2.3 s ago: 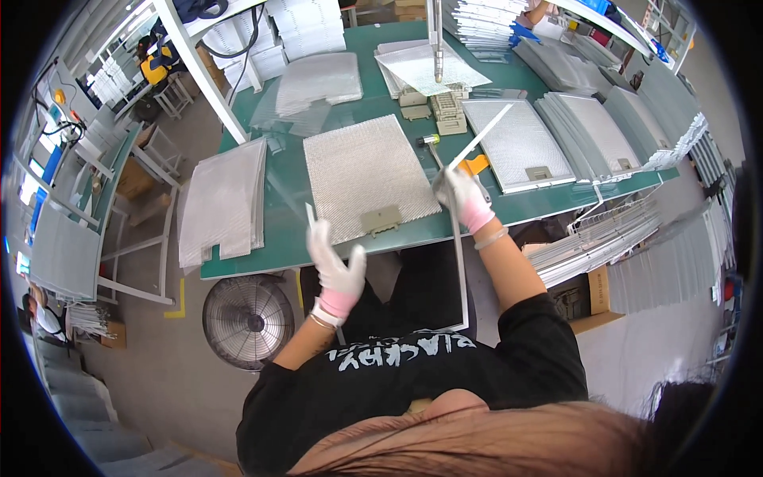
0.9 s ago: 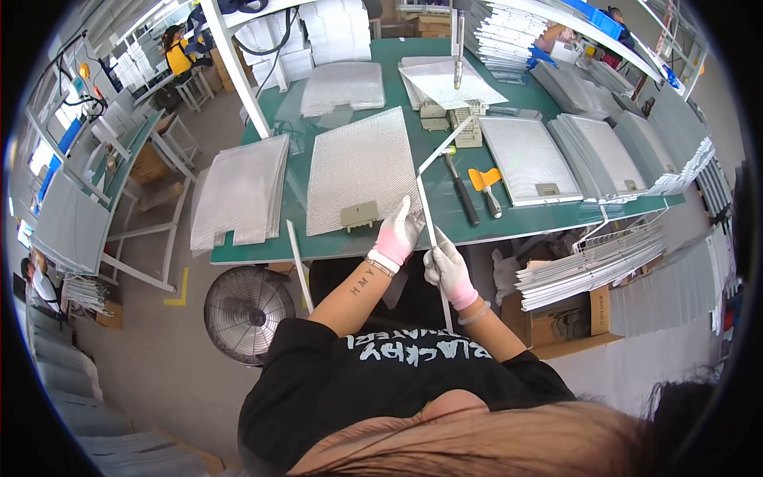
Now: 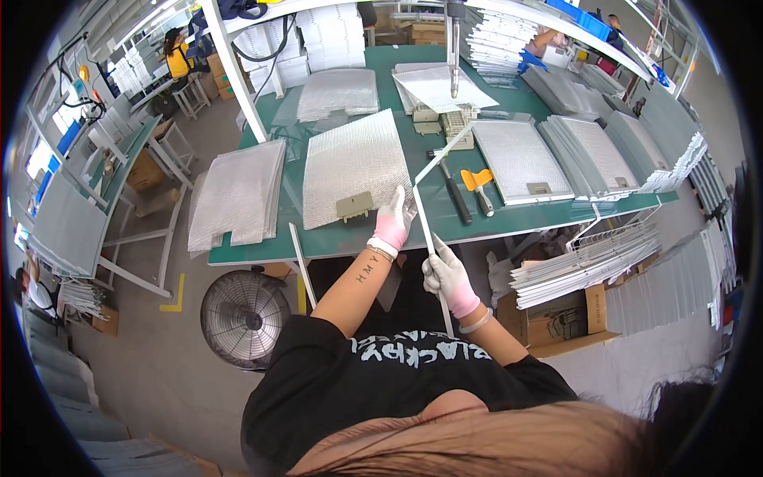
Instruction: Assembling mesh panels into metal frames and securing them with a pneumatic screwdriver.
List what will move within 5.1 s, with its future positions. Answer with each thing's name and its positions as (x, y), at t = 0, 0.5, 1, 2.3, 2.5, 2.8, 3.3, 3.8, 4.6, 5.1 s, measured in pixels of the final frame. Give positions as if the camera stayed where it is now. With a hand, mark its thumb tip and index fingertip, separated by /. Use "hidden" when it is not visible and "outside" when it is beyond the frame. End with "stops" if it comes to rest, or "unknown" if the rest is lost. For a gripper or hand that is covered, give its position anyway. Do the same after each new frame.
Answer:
silver mesh panel with latch: (356, 172) (353, 177) (364, 181) (314, 101) (317, 30) (356, 34) (368, 55) (365, 47) (361, 47) (365, 56)
aluminium frame: (432, 248) (432, 246) (446, 245) (440, 215) (443, 154) (447, 159) (449, 166) (452, 155) (447, 153) (447, 158)
left hand: (400, 186)/(406, 186) (406, 196)/(413, 194) (391, 236)/(406, 232) (246, 230)/(244, 207) (243, 155)/(243, 130) (292, 134)/(283, 119) (306, 157)/(299, 141) (296, 130)/(286, 116) (287, 140)/(280, 127) (294, 150)/(286, 128)
right hand: (432, 257)/(430, 235) (432, 250)/(431, 227) (417, 199)/(418, 204) (427, 182)/(418, 157) (426, 118)/(418, 103) (438, 122)/(441, 123) (443, 144)/(445, 126) (452, 120)/(455, 120) (454, 117)/(456, 115) (457, 126)/(459, 126)

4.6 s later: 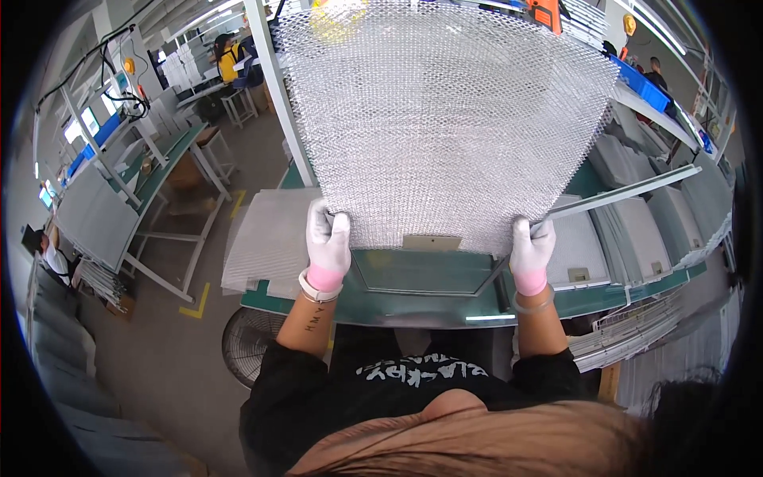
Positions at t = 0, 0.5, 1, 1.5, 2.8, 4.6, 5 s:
silver mesh panel with latch: (439, 134) (441, 145) (447, 146) (447, 146) (437, 210) (427, 343) (430, 347)
aluminium frame: (505, 258) (504, 261) (502, 265) (500, 263) (497, 260) (501, 306) (505, 309)
left hand: (344, 215)/(337, 198) (351, 227)/(344, 198) (352, 223)/(346, 195) (344, 205)/(334, 191) (356, 213)/(351, 189) (357, 306)/(373, 297) (425, 310)/(441, 294)
right hand: (517, 214)/(519, 211) (519, 223)/(520, 222) (518, 228)/(522, 208) (514, 228)/(517, 225) (521, 210)/(520, 211) (527, 360)/(517, 340) (538, 358)/(518, 339)

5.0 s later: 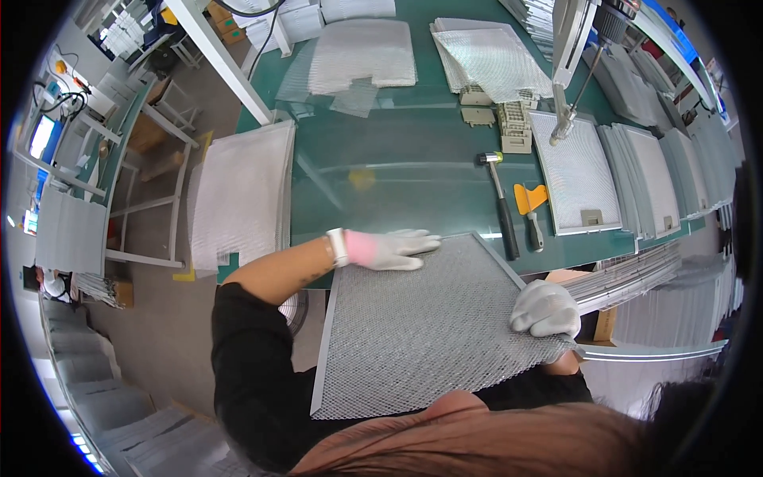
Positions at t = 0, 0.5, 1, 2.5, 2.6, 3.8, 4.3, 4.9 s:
silver mesh panel with latch: (427, 324) (420, 298) (423, 252) (393, 215) (392, 189) (388, 193) (412, 304) (411, 298)
aluminium frame: (513, 277) (515, 244) (517, 227) (501, 215) (495, 205) (492, 202) (496, 251) (500, 248)
left hand: (416, 266)/(432, 241) (297, 293)/(354, 273) (323, 273)/(311, 277) (295, 204)/(295, 204) (286, 162)/(279, 166) (284, 179)/(280, 176) (341, 278)/(354, 255) (333, 247)/(336, 232)
right hand: (551, 362)/(530, 331) (543, 286)/(540, 274) (541, 228)/(528, 224) (529, 188)/(531, 173) (502, 156)/(519, 169) (519, 148)/(517, 143) (538, 335)/(533, 302) (542, 326)/(530, 292)

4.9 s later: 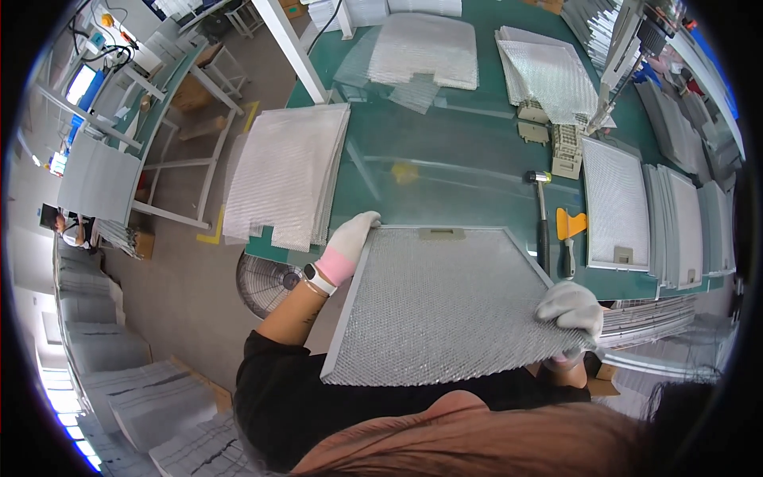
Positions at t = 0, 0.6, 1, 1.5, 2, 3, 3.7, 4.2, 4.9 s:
silver mesh panel with latch: (444, 303) (446, 200) (451, 192) (452, 199) (470, 227) (463, 230) (462, 220) (494, 229) (441, 160)
aluminium frame: (539, 272) (542, 223) (546, 215) (553, 231) (568, 260) (564, 264) (560, 257) (550, 231) (441, 160)
black-handled mallet: (542, 223) (542, 223) (542, 223) (542, 223) (542, 223) (542, 223) (542, 223) (545, 217) (710, 264)
left hand: (374, 235)/(380, 221) (357, 181)/(356, 160) (340, 159)/(335, 138) (348, 144)/(347, 135) (380, 179)/(384, 168) (394, 160)/(327, 132) (381, 149)/(354, 123) (490, 183)/(532, 177) (557, 180)/(564, 121)
right hand: (564, 357)/(560, 321) (588, 185)/(579, 188) (561, 172)/(633, 145) (586, 197)/(585, 146) (572, 215)/(547, 193) (527, 182)/(461, 164) (521, 179)/(474, 154) (540, 243)/(548, 219) (661, 295)/(700, 252)

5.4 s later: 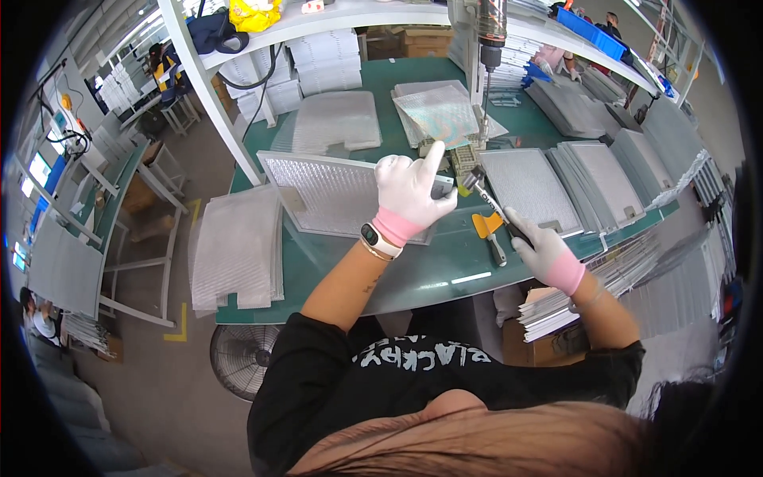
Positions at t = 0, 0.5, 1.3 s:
silver mesh panel with latch: (352, 197) (342, 250) (468, 227)
aluminium frame: (352, 197) (342, 250) (468, 227)
left hand: (450, 189)/(443, 145) (212, 243)/(237, 231) (284, 243)/(301, 217)
right hand: (518, 241)/(509, 208) (461, 239)/(460, 217) (544, 251)/(545, 236)

